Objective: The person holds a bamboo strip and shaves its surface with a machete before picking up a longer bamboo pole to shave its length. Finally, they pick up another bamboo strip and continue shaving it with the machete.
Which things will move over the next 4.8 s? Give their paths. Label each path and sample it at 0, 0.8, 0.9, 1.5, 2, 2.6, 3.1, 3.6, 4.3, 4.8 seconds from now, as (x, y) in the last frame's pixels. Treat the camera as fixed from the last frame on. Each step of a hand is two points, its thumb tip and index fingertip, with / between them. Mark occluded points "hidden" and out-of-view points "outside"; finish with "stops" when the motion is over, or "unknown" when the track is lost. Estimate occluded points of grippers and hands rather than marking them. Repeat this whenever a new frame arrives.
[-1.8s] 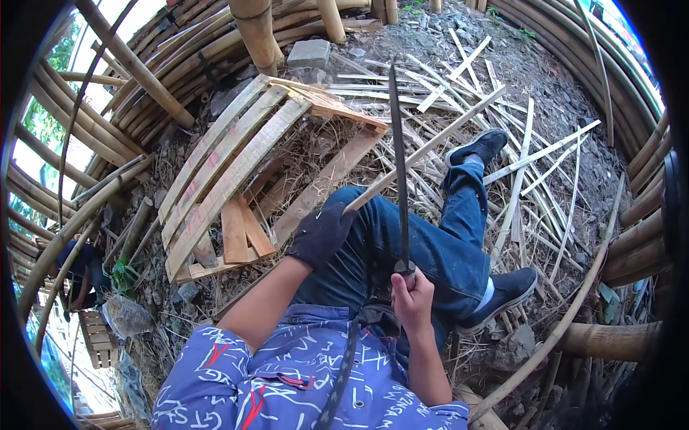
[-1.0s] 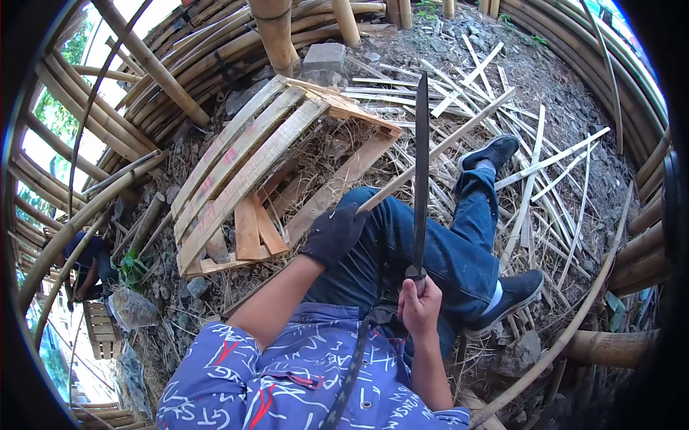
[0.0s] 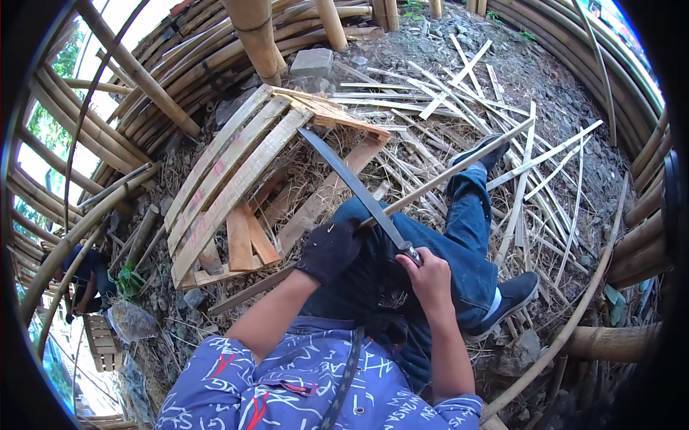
machete with metal handle: (364, 196) (475, 208) (437, 198) (387, 180) (504, 195) (402, 179) (437, 192) (389, 182) (474, 178) (379, 174)
long bamboo strip: (393, 207) (384, 201) (385, 202) (379, 209) (383, 205) (382, 211) (389, 210) (386, 217) stops
left hand: (362, 227)/(357, 224) (359, 223)/(350, 222) (361, 223)/(353, 221) (359, 226)/(351, 224) (356, 224)/(346, 224) (342, 242)/(332, 242) (344, 238)/(343, 239) (348, 241)/(350, 242) (349, 234)/(339, 247) (349, 243)/(344, 242)
right hand: (398, 253)/(414, 253) (467, 233)/(471, 248) (440, 236)/(448, 247) (423, 236)/(445, 240) (496, 228)/(501, 246) (444, 231)/(462, 238) (444, 230)/(453, 246) (425, 230)/(448, 236) (478, 220)/(487, 237) (414, 226)/(432, 237)

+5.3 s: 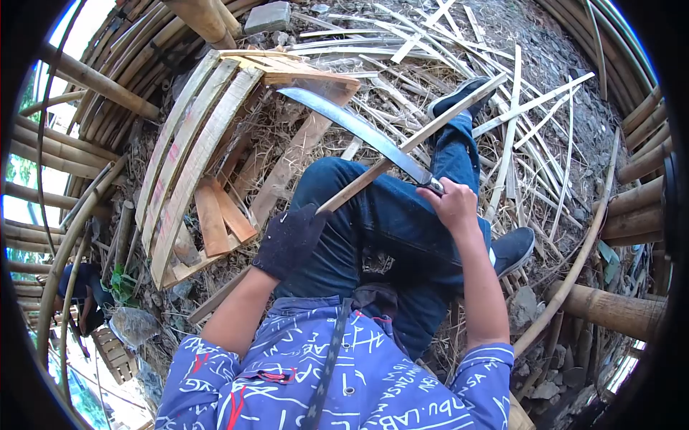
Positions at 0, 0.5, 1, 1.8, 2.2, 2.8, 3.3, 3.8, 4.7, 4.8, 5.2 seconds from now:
machete with metal handle: (366, 133) (510, 128) (343, 131) (487, 122) (436, 107) (358, 104) (332, 139) (350, 137) (372, 130) (364, 131) (482, 128)
long bamboo strip: (358, 184) (355, 182) (366, 177) (359, 189) (360, 188) (307, 221) (341, 198) (356, 177) (361, 184) (358, 185) (354, 186)
left hand: (319, 215)/(317, 215) (313, 216)/(315, 212) (327, 213)/(330, 206) (314, 227)/(320, 217) (333, 226)/(315, 221) (236, 304)/(219, 293) (295, 244)/(301, 231) (309, 225)/(318, 212) (317, 225)/(325, 215) stops
right hand: (416, 188)/(442, 192) (509, 165)/(510, 187) (395, 188)/(418, 197) (486, 158)/(490, 180) (420, 173)/(430, 189) (376, 173)/(395, 179) (382, 216)/(405, 230) (409, 193)/(430, 200) (423, 182)/(446, 188) (421, 182)/(445, 187) (484, 160)/(489, 182)

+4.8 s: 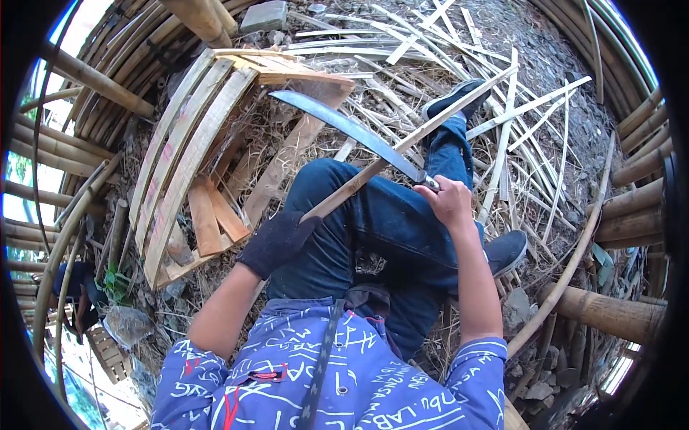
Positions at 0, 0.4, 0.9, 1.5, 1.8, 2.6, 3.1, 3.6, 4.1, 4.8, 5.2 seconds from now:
machete with metal handle: (357, 132) (476, 130) (327, 132) (379, 128) (377, 126) (335, 128) (326, 137) (329, 141) (453, 105) (316, 146) (463, 105)
long bamboo strip: (350, 187) (346, 187) (352, 182) (356, 179) (353, 181) (358, 173) (352, 177) (349, 177) (343, 176) (346, 176) (349, 177)
left hand: (308, 227)/(314, 218) (307, 225)/(313, 216) (311, 222)/(317, 217) (323, 209)/(314, 224) (320, 212)/(312, 226) (322, 211)/(312, 226) (324, 210)/(311, 233) (321, 208)/(309, 232) (310, 209)/(301, 234) (322, 218)/(315, 231) (317, 217)/(315, 225)
right hand: (413, 184)/(437, 189) (477, 162)/(483, 185) (388, 183)/(411, 197) (417, 176)/(437, 186) (425, 174)/(443, 183) (393, 187)/(414, 200) (386, 184)/(412, 185) (389, 184)/(415, 183) (460, 160)/(470, 178) (372, 192)/(399, 197) (474, 160)/(481, 182)

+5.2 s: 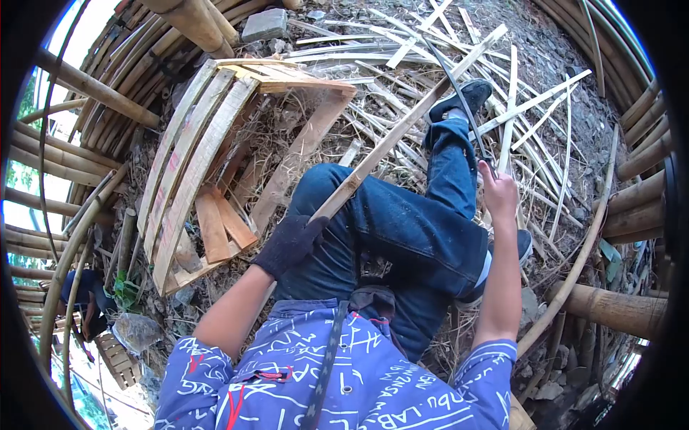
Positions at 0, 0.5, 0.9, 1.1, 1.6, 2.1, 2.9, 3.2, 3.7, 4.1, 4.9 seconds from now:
machete with metal handle: (463, 105) (329, 139) (393, 117) (400, 120) (401, 109) (409, 105) (312, 134) (314, 138) (340, 126) (343, 119) (384, 114)
long bamboo strip: (352, 182) (347, 189) (354, 184) (355, 185) (352, 188) (353, 190) (339, 186) (337, 190) (337, 185) (340, 182) (345, 184)
left hand: (321, 222)/(320, 229) (317, 234)/(326, 223) (321, 229)/(325, 221) (323, 227)/(324, 223) (325, 230)/(316, 231) (325, 234)/(314, 237) (306, 230)/(299, 226) (305, 231)/(297, 226) (305, 227)/(299, 222) stops
right hand: (476, 160)/(484, 182) (387, 183)/(413, 190) (431, 167)/(452, 179) (430, 172)/(450, 185) (434, 164)/(453, 179) (440, 163)/(455, 180) (367, 202)/(396, 216) (372, 197)/(403, 206) (383, 190)/(413, 197) (386, 189)/(414, 197) (411, 178)/(431, 192)

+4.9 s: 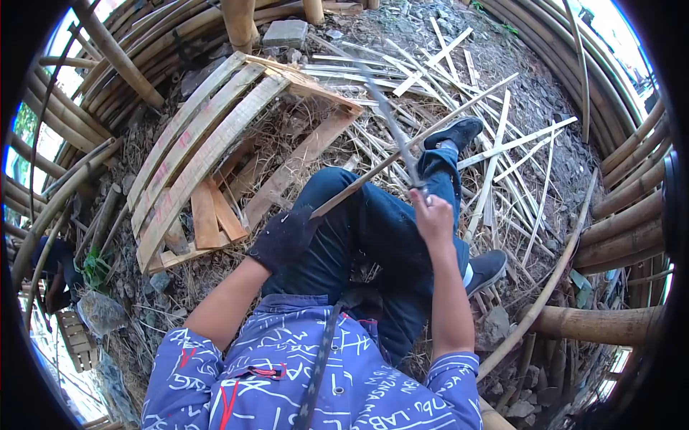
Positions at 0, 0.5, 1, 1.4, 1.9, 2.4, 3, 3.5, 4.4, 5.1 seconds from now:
machete with metal handle: (395, 131) (392, 131) (413, 135) (397, 146) (400, 172) (483, 177) (598, 211) hidden hidden (478, 415)
long bamboo strip: (355, 185) (362, 183) (365, 177) (352, 182) (367, 187) (340, 141) hidden hidden (602, 364) (527, 376)
left hand: (318, 220)/(310, 211) (315, 221)/(309, 215) (320, 217)/(311, 211) (313, 224)/(298, 214) (297, 207)/(287, 198) (263, 98)/(262, 99) unknown
right hand: (412, 188)/(425, 204) (419, 191)/(431, 207) (428, 192)/(435, 211) (418, 207)/(428, 223) (422, 255)/(434, 272) (459, 283)/(460, 301) (547, 264)/(552, 279) (572, 246)/(582, 248) (601, 363)/(611, 346) (466, 362)/(469, 356)

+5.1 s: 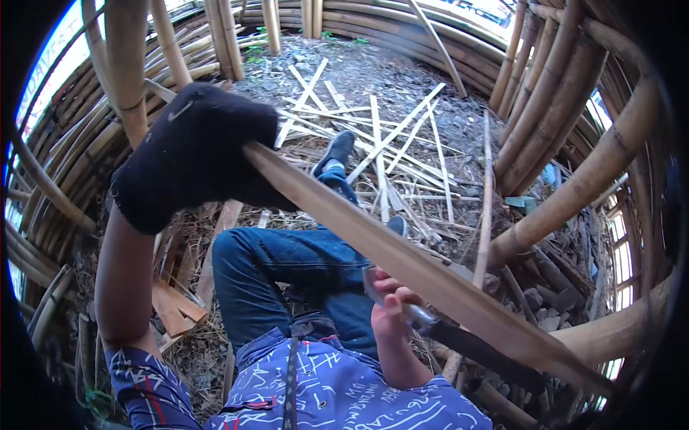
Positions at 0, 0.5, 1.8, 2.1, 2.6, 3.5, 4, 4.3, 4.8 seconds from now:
machete with metal handle: (454, 339) (387, 368) (378, 269) (355, 238) (353, 222) (334, 221) (334, 221) (334, 221) (347, 227)
long bamboo strip: (393, 253) (353, 123) (218, 260) (217, 238) (223, 264) (222, 265) (219, 269) (244, 265) (250, 261)
left hand: (278, 192)/(241, 145) (355, 169)/(310, 121) (226, 287)/(213, 266) (241, 265)/(234, 255) (232, 312)/(214, 300) (235, 313)/(215, 303) (220, 302)/(219, 306) (242, 297)/(237, 300) (234, 297)/(232, 294)
right hand: (390, 296)/(394, 293) (341, 310)/(351, 312) (323, 293)/(324, 294) (335, 277)/(337, 277) (346, 268)/(354, 270) (434, 325)/(423, 323) (433, 364)/(420, 376) (429, 367)/(410, 386) (355, 258)/(368, 247)

